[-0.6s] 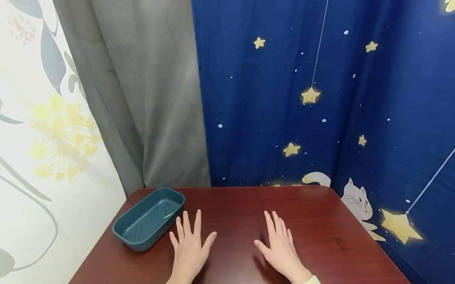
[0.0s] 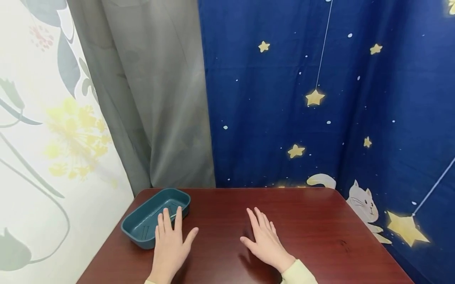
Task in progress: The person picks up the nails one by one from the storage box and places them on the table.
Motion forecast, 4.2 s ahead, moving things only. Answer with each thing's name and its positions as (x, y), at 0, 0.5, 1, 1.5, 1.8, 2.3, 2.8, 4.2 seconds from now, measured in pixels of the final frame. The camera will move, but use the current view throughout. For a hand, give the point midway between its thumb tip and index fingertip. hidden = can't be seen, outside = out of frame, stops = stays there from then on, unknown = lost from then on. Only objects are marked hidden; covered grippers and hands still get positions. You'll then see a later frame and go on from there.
teal plastic storage box: (155, 217) (155, 217) (155, 217) (157, 217) (158, 217) (171, 216) (192, 215) (230, 224)
thin metal nail: (174, 214) (174, 214) (174, 214) (174, 216) (177, 216) (187, 218) (208, 220) (244, 235)
left hand: (184, 218) (148, 220) (142, 226) (138, 229) (139, 228) (150, 226) (170, 223) (205, 226)
right hand: (240, 223) (235, 222) (234, 222) (235, 223) (234, 222) (230, 216) (233, 216) (248, 218)

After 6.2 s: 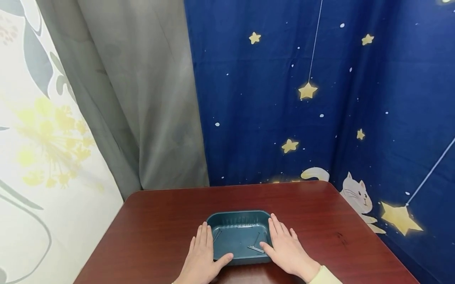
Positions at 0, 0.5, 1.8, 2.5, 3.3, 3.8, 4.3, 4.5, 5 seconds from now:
thin metal nail: (257, 248) (253, 247) (252, 247) (253, 247) (248, 230) (252, 219) (263, 213) (267, 214) (276, 221)
right hand: (260, 232) (254, 239) (256, 249) (255, 250) (251, 237) (254, 225) (266, 220) (270, 220) (278, 227)

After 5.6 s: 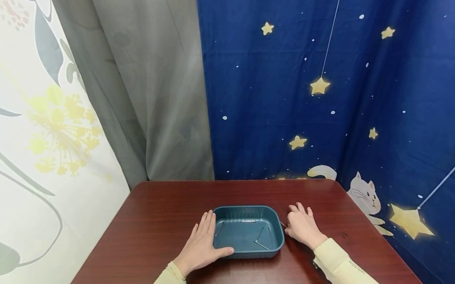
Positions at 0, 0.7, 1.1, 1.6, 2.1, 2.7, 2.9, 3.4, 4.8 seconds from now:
thin metal nail: (260, 234) (260, 234) (260, 234) (260, 234) hidden hidden hidden (253, 233) (261, 216)
right hand: (287, 231) (287, 232) (285, 225) (269, 220) (255, 231) (255, 235) (255, 236) (256, 236) (264, 225)

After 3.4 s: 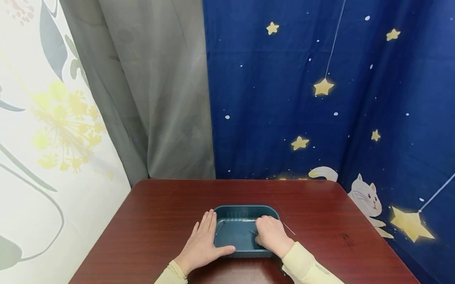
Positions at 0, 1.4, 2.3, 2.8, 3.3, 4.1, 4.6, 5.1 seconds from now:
thin metal nail: (254, 233) (262, 216) (276, 211) (284, 210) (289, 221) (290, 226) (290, 226) hidden
right hand: (257, 236) (265, 225) (279, 218) (287, 218) (293, 228) (295, 232) (295, 231) (279, 223)

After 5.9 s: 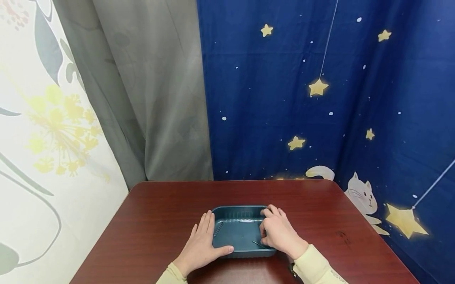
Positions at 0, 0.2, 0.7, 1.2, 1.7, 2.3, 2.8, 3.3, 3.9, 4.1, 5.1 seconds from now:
thin metal nail: (257, 243) (257, 243) (258, 243) (257, 245) (256, 245) (255, 238) (257, 229) (260, 225) (266, 219) (270, 214) (288, 217)
right hand: (260, 243) (259, 244) (261, 245) (261, 243) (260, 242) (259, 242) (262, 236) (265, 232) (272, 225) (276, 221) (291, 223)

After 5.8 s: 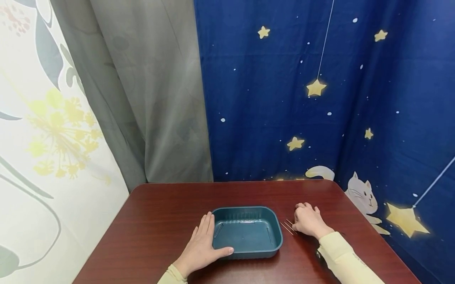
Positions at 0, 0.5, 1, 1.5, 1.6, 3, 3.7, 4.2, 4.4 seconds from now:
right hand: (293, 228) (294, 228) (287, 222) (269, 233) (268, 237) (268, 235) (267, 236) (266, 238) (267, 240)

